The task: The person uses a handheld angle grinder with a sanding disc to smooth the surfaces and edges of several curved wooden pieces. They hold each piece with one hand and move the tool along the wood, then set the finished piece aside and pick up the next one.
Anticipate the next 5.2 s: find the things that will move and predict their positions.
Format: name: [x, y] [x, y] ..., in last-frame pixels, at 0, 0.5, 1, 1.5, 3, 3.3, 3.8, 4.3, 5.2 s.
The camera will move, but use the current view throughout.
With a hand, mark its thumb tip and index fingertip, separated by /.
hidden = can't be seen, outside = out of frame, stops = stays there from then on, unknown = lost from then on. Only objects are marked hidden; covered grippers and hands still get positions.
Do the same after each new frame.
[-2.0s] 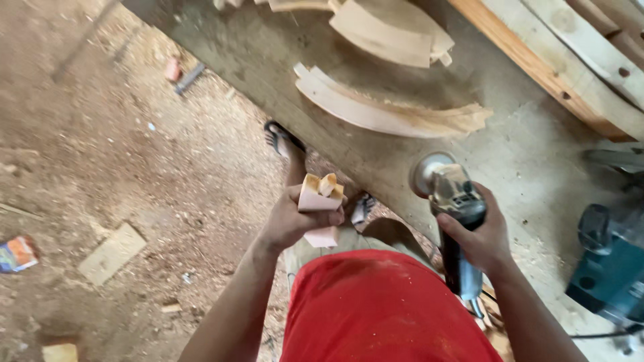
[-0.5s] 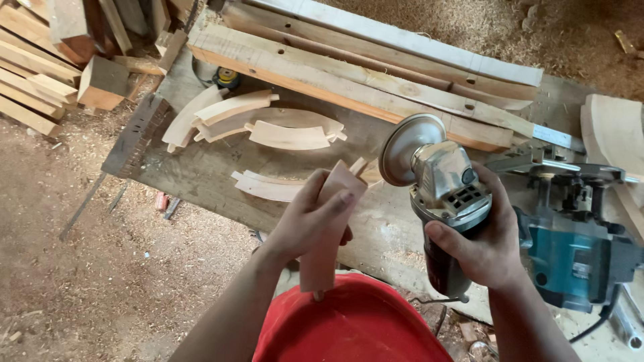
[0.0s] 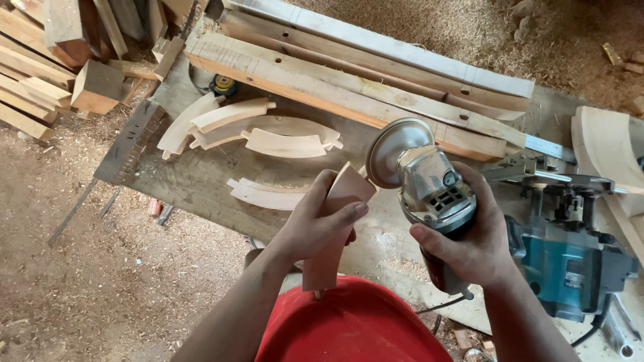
angle grinder with sanding disc: [435, 201] [446, 201] [450, 203] [431, 204] [487, 194] [495, 199] [517, 223] [536, 250] [499, 251]
short pale curved wooden piece: [332, 231] [324, 225] [308, 229] [313, 233] [397, 289] [404, 292] [340, 254] [294, 150] [257, 73]
left hand: [364, 206]/[351, 183] [363, 214]/[347, 186] [333, 207]/[348, 186] [348, 230]/[358, 204] [415, 285]/[423, 238] [430, 297]/[432, 240] [359, 254]/[366, 222] [309, 172]/[322, 143] [273, 131]/[281, 94]
right hand: [419, 230]/[447, 168] [438, 220]/[459, 166] [444, 217]/[464, 165] [412, 226]/[438, 168] [549, 169]/[489, 163] [570, 183]/[496, 168] [591, 208]/[526, 184] [608, 232]/[556, 214] [561, 237]/[518, 220]

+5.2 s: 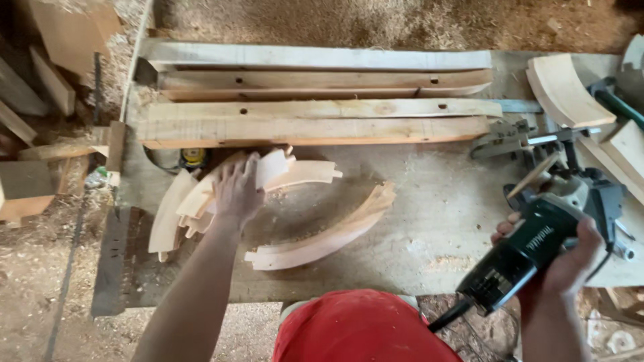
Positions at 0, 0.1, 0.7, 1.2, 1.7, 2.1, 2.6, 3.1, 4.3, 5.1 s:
angle grinder with sanding disc: [528, 241] [527, 241] [518, 215] [477, 207] [440, 220] [440, 219] [445, 224] [411, 237] [385, 258] [363, 265]
short pale curved wooden piece: [252, 179] [251, 182] [237, 189] stops
long curved wooden piece: [327, 239] [327, 239] [327, 239] [327, 239] [340, 217] [314, 223] [346, 235] [358, 231] [393, 205] [394, 209]
left hand: [260, 187]/[254, 149] [272, 189]/[265, 150] [456, 280]/[459, 239] [406, 276]/[397, 238] [301, 270]/[295, 248] [278, 275]/[301, 280] [312, 294]/[296, 271] [332, 266]/[308, 239] [327, 266]/[325, 252] [328, 268]/[326, 254]
right hand: [585, 216]/[532, 203] [585, 212]/[532, 199] [582, 186]/[522, 177] [514, 175]/[479, 172] [435, 218]/[441, 191] [438, 221]/[440, 192] [437, 224]/[440, 192] [394, 249]/[404, 211] [368, 270]/[378, 235] [350, 284]/[358, 241]

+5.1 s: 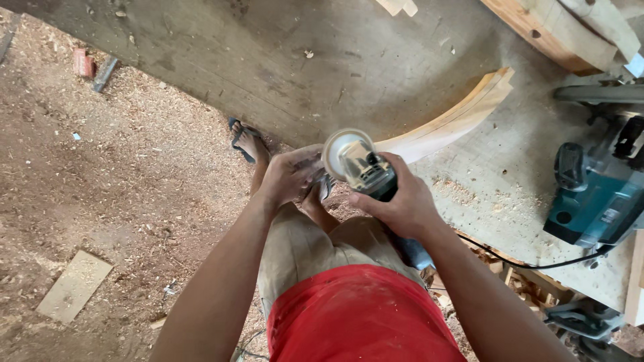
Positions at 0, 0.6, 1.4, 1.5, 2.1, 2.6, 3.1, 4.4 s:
angle grinder with sanding disc: [374, 186] [408, 186] [466, 164] [452, 164] [447, 168] [427, 165] [470, 154] [420, 163]
long curved wooden piece: [428, 138] [436, 132] [409, 139] [401, 141] [369, 148] [355, 148] [351, 153] [345, 153]
left hand: [321, 165]/[326, 149] [318, 164]/[324, 145] [310, 163]/[314, 145] [307, 162]/[312, 144] [261, 156]/[263, 139] [280, 155]/[256, 135] [272, 159]/[251, 147] [273, 156]/[253, 148]
right hand: [353, 201]/[379, 155] [388, 196]/[412, 159] [450, 156]/[474, 136] [432, 163]/[457, 131] [427, 174]/[450, 142] [409, 173]/[433, 138] [449, 152]/[476, 120] [405, 183]/[423, 140]

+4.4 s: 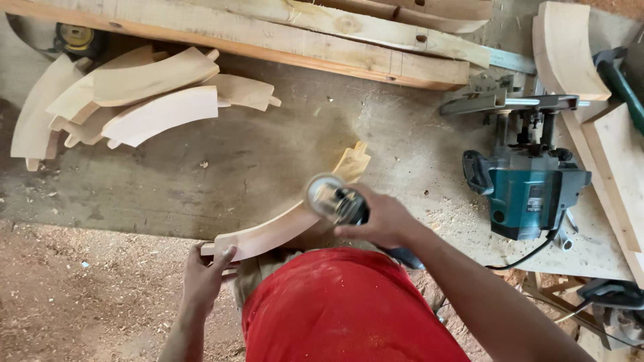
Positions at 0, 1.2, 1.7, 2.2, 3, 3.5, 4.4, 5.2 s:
angle grinder with sanding disc: [350, 211] [436, 233] [404, 211] [381, 205] [314, 221] [292, 233] [343, 216] [343, 212]
long curved wooden piece: [292, 222] [325, 209] [341, 168] [321, 181] [336, 172] [332, 178] [344, 177] [351, 175]
left hand: [231, 248]/[216, 245] [287, 243]/[283, 217] [287, 180]/[284, 168] [259, 244]/[250, 228] [266, 236]/[258, 219] [267, 237]/[258, 219] [265, 238]/[257, 221] [273, 230]/[273, 225]
right hand: [339, 234]/[350, 189] [431, 237]/[449, 206] [388, 215]/[406, 180] [358, 203]/[375, 177] [295, 230]/[309, 191] [276, 254]/[291, 207] [323, 224]/[342, 187] [325, 224]/[347, 191]

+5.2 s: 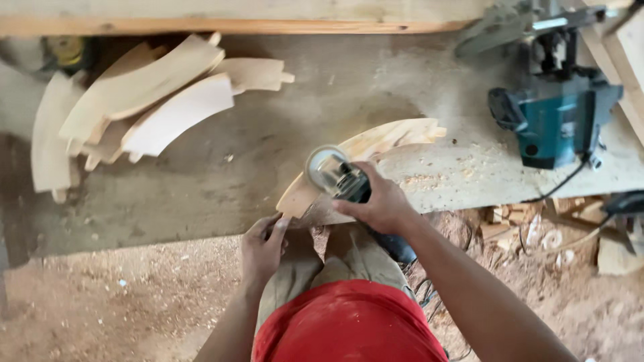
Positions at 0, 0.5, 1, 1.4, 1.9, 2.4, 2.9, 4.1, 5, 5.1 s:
angle grinder with sanding disc: [354, 191] [424, 177] [406, 177] [399, 179] [416, 177] [430, 173] [435, 176] [418, 179] [426, 210] [432, 211]
long curved wooden piece: [357, 148] [358, 155] [347, 163] [337, 168] [330, 172] [331, 170] [333, 169] [339, 164] [362, 157] [356, 160]
left hand: [285, 220]/[284, 214] [287, 225]/[286, 222] [283, 229]/[271, 216] [278, 231]/[269, 219] [270, 236]/[261, 223] [266, 239]/[257, 225] [267, 239]/[259, 226] [278, 231]/[269, 218] [321, 209]/[308, 174] [311, 211]/[310, 181]
right hand: [338, 208]/[356, 166] [403, 166]/[425, 152] [391, 183]/[415, 159] [381, 188]/[409, 159] [398, 181]/[427, 160] [411, 174]/[447, 154] [423, 177]/[443, 163] [402, 185]/[423, 158] [407, 219]/[446, 187] [417, 223]/[448, 197]

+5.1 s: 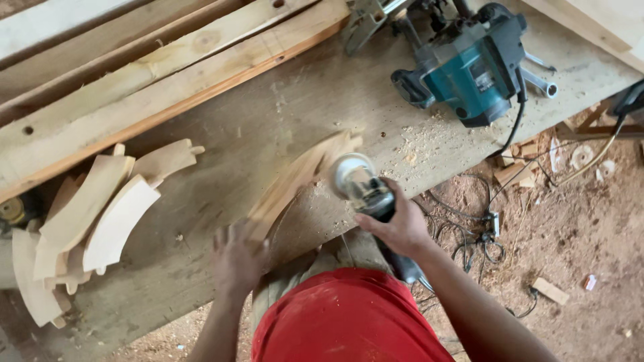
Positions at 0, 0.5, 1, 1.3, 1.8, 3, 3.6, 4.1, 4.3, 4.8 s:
angle grinder with sanding disc: [374, 204] [397, 205] [352, 202] [313, 217] [297, 225] [297, 230] [300, 223] stops
long curved wooden piece: [292, 183] [248, 233] [267, 255] [262, 265] [264, 260] [264, 257] stops
left hand: [267, 245]/[256, 219] [283, 223]/[267, 195] [275, 271]/[257, 262] [277, 274]/[252, 277] [277, 269]/[256, 277] [280, 269]/[257, 275] stops
right hand: [359, 222]/[388, 183] [381, 216]/[410, 182] [339, 216]/[355, 173] [304, 241]/[307, 192] [294, 250]/[294, 200] [291, 254]/[293, 204] [294, 248]/[300, 198] [294, 251]/[299, 202] [294, 251]/[299, 201] [295, 245]/[301, 197]

